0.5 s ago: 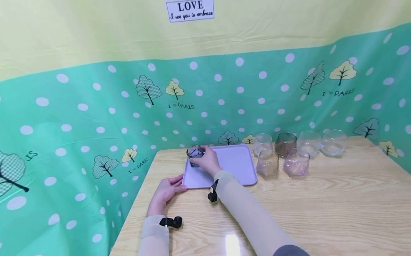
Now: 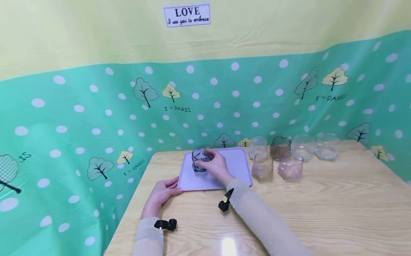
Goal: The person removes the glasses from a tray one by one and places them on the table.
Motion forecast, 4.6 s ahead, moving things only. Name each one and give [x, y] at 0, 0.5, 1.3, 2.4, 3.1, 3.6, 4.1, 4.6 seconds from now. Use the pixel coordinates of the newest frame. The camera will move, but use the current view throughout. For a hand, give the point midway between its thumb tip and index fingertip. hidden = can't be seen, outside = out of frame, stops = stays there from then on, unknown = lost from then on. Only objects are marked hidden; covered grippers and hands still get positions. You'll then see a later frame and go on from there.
dark gray faceted glass: [201, 161] [215, 161] [277, 154] [318, 166] stops
right hand: [198, 157] [214, 159] [282, 151] [321, 164] stops

